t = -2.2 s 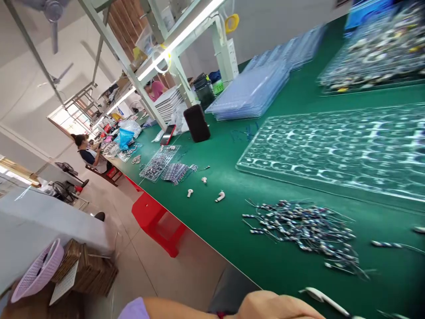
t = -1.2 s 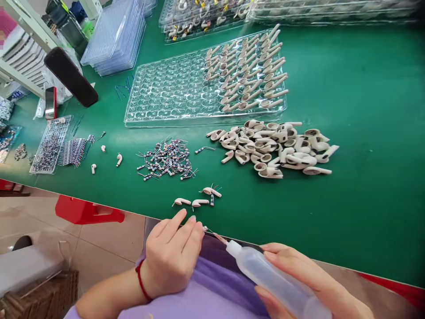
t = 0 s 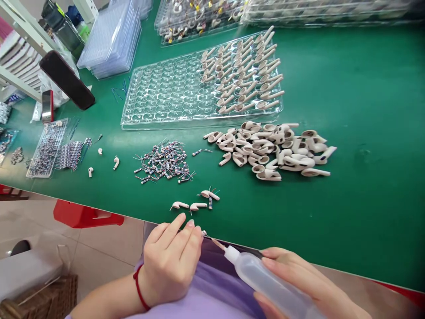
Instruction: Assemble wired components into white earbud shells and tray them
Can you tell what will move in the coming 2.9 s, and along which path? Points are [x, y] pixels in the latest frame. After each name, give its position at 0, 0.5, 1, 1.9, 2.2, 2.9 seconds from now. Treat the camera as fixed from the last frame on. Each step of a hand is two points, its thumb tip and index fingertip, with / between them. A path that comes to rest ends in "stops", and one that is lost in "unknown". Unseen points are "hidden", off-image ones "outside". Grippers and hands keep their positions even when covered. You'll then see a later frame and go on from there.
translucent glue bottle with needle tip: hidden [305, 288] [233, 281] [230, 278] [230, 276] [233, 282]
white earbud shell with wire: [203, 233] [204, 238] [208, 250] [211, 246] stops
left hand: [196, 236]/[202, 232] [197, 240]/[203, 236] [215, 251]/[216, 255] [215, 245]/[217, 254] [216, 242]/[219, 252] [216, 248]/[219, 251]

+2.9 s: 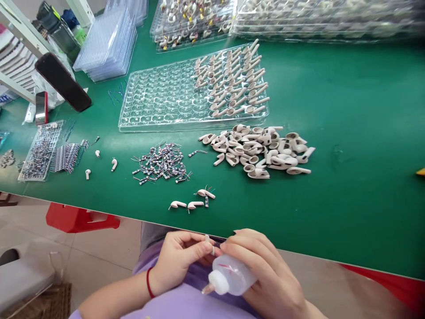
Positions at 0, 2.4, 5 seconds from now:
translucent glue bottle with needle tip: [231, 276] [323, 222] hidden
white earbud shell with wire: [206, 193] [203, 191] [188, 225]
small wired circuit board: [207, 201] [204, 198] [201, 185]
left hand: [214, 245]/[216, 247] [195, 195]/[202, 195] [181, 227]/[190, 227]
right hand: [228, 253]/[221, 253] [296, 226]/[310, 206] unknown

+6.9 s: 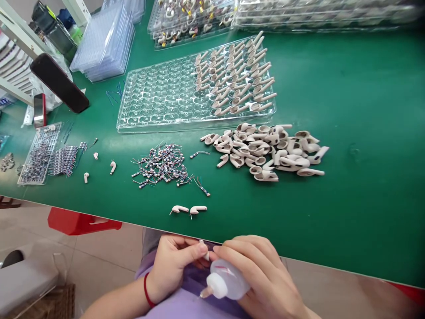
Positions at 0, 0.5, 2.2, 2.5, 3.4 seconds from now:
translucent glue bottle with needle tip: [228, 280] [231, 277] hidden hidden [271, 251]
white earbud shell with wire: [204, 249] [206, 250] [189, 92] hidden hidden
white earbud shell with wire: [198, 209] [198, 209] [198, 209] [198, 209] [203, 239]
left hand: [208, 247]/[211, 256] [211, 246]/[211, 253] [190, 95]/[192, 94] [200, 137]/[197, 139] [203, 248]/[205, 245]

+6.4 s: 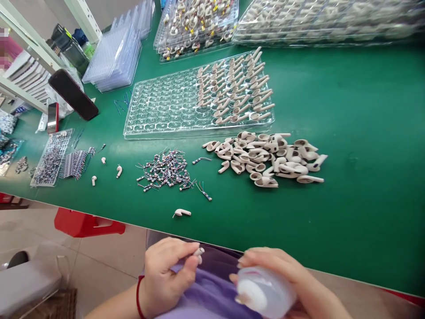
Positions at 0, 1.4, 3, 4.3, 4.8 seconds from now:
translucent glue bottle with needle tip: hidden [225, 275] [298, 294] hidden hidden
white earbud shell with wire: [199, 254] [207, 250] [206, 258] [193, 104] hidden
left hand: [195, 257]/[203, 249] [211, 250]/[210, 257] [201, 259]/[208, 258] [194, 105]/[196, 105] [190, 155]/[192, 157]

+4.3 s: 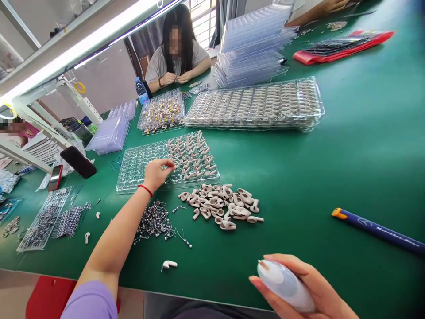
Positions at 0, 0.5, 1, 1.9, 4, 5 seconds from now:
translucent glue bottle with needle tip: hidden hidden [288, 287] outside outside outside
white earbud shell with wire: [169, 264] [169, 264] [172, 267] [184, 283] outside [202, 313]
left hand: [174, 168]/[175, 168] [174, 209]/[175, 211] [171, 273]/[174, 275] [178, 289]/[185, 281] outside [206, 309]/outside

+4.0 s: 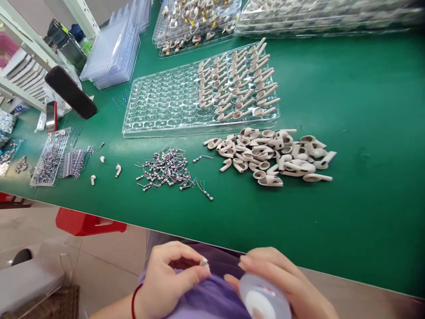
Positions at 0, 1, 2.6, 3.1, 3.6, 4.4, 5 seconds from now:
translucent glue bottle with needle tip: [264, 300] [235, 284] hidden hidden outside stops
white earbud shell with wire: [205, 263] [210, 254] [202, 230] [189, 108] [191, 116] hidden hidden
left hand: [210, 270]/[206, 265] [215, 251]/[215, 260] [195, 231]/[203, 228] [190, 107]/[190, 110] [188, 112]/[193, 116] [171, 160]/[179, 157] [213, 165]/[223, 155]
right hand: [240, 276]/[237, 261] [232, 263]/[222, 258] unknown

